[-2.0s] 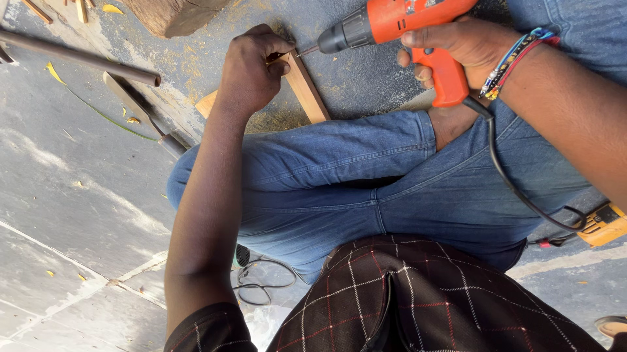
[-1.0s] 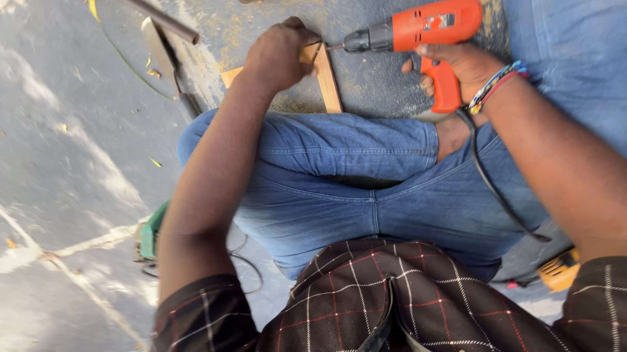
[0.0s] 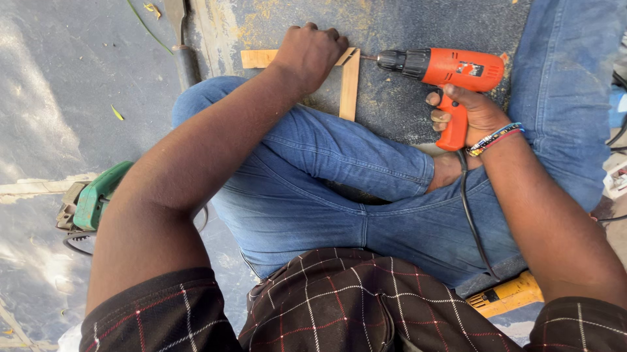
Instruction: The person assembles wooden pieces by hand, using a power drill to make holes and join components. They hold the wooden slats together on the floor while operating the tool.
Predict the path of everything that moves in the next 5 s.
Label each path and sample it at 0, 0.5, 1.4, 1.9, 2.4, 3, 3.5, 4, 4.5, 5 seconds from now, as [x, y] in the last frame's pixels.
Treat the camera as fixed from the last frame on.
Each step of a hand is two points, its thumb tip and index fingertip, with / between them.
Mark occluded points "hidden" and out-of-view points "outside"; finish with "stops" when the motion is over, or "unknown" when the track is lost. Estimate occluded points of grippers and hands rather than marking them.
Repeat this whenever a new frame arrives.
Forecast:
orange power drill: [457, 71] [454, 67] [456, 62] [453, 63] [450, 57] [473, 27] [478, 22] [491, 14] stops
L-shaped wooden slat joint: [350, 66] [349, 65] [350, 62] [350, 61] [349, 60] [353, 50] [359, 39] [428, 40] [417, 53] [409, 62]
left hand: [325, 56]/[340, 37] [320, 60]/[336, 39] [323, 58]/[336, 40] [322, 57]/[338, 39] [320, 56]/[339, 38] [327, 47]/[343, 29] [336, 44]/[348, 21] [404, 60]/[418, 18] [396, 49]/[412, 21] [401, 41]/[404, 24]
right hand: [449, 88]/[434, 81] [447, 89]/[435, 77] [448, 86]/[434, 78] [451, 86]/[434, 71] [449, 81]/[436, 71] [485, 45]/[490, 68] [491, 68]/[519, 52] [422, 95]/[456, 34] [435, 69]/[454, 47] [439, 63]/[443, 53]

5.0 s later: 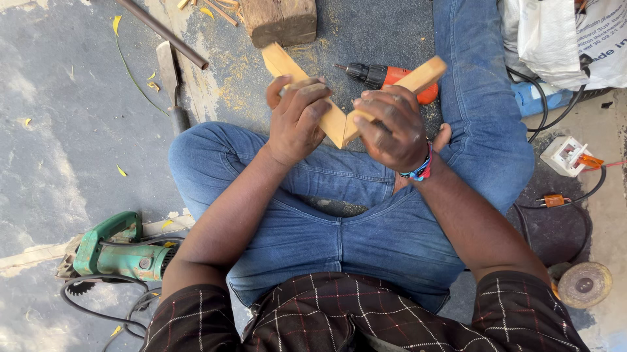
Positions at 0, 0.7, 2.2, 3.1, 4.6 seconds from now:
L-shaped wooden slat joint: [338, 127] [357, 102] [346, 105] [316, 138] [343, 91]
left hand: [332, 113]/[327, 103] [347, 117]/[360, 78] [327, 109]/[337, 101] [298, 66]/[326, 81] [328, 84]/[335, 64]
right hand: [360, 125]/[356, 119] [370, 114]/[365, 90] [411, 110]/[406, 109] [358, 163]/[352, 144] [343, 142]/[339, 117]

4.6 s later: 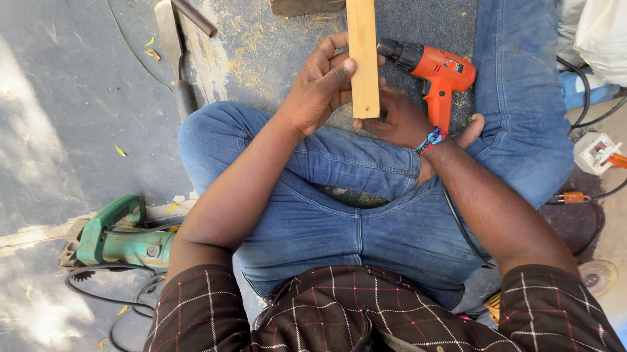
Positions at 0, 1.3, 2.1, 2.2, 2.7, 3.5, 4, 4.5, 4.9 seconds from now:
L-shaped wooden slat joint: [364, 68] [332, 27] [319, 12] [317, 1] [278, 33] [268, 23] [263, 24] [244, 27] [239, 31]
left hand: [352, 59]/[360, 37] [330, 33]/[338, 18] [325, 31]/[335, 15] [320, 24]/[333, 9] [278, 53]/[296, 43] [264, 49]/[289, 45] [265, 50]/[291, 48] [256, 55]/[276, 54] [255, 61]/[276, 61]
right hand: [359, 124]/[356, 97] [476, 38]/[479, 29] outside outside outside outside outside outside outside

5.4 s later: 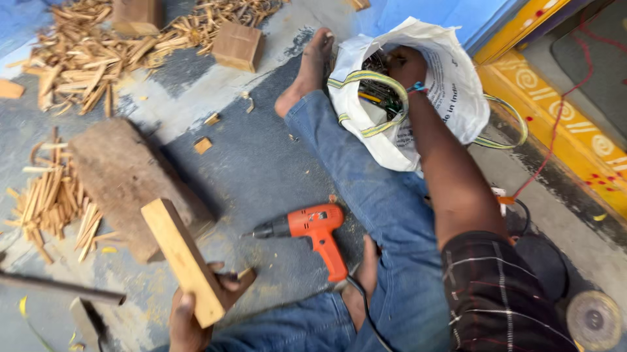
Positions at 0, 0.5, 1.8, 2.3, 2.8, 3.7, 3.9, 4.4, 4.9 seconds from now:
orange power drill: [315, 222] [315, 222] [315, 222] [309, 232] [313, 229] [302, 263] [317, 254] [350, 238] [401, 230]
L-shaped wooden slat joint: [191, 272] [203, 276] [194, 298] stops
small metal screw: hidden hidden [259, 326] [212, 329] [217, 326] [204, 304] [201, 300] [231, 269] hidden
left hand: [186, 302]/[216, 270] [181, 275]/[216, 262] [246, 338]/[242, 333] [213, 331]/[211, 329] [214, 330]/[214, 328] [217, 298]/[223, 294] [197, 296]/[204, 294] [217, 267]/[224, 266] [281, 214]/[262, 199]
right hand: [390, 58]/[390, 55] [404, 190]/[396, 181] [270, 323]/[273, 305] [311, 240]/[323, 220] [318, 250]/[335, 231] [317, 293]/[309, 252] [330, 285]/[319, 245] [368, 266]/[344, 238] [418, 246]/[366, 242]

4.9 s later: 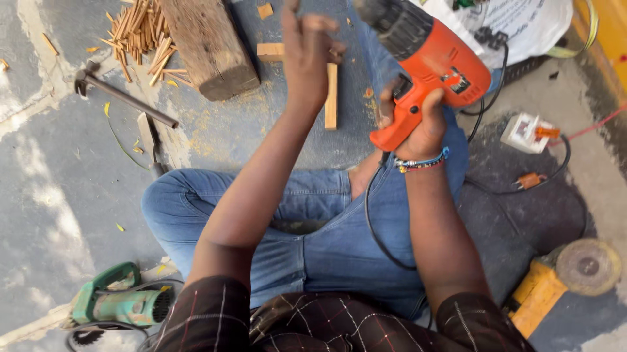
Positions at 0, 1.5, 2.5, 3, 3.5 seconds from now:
orange power drill: [436, 66] [392, 104] [345, 114] [316, 117] [312, 113]
L-shaped wooden slat joint: [331, 73] [248, 109] [256, 117] [258, 118] [262, 118]
small metal screw: hidden [275, 140] [273, 151] [259, 153] [261, 155]
left hand: [321, 20]/[309, 7] [279, 160]/[270, 132] [283, 160]/[276, 134] [285, 162]/[277, 134] [286, 161]/[282, 137]
right hand: [445, 91]/[394, 85] [389, 148]/[383, 116] [357, 169]/[362, 143] [331, 170]/[332, 141] [326, 170]/[335, 138]

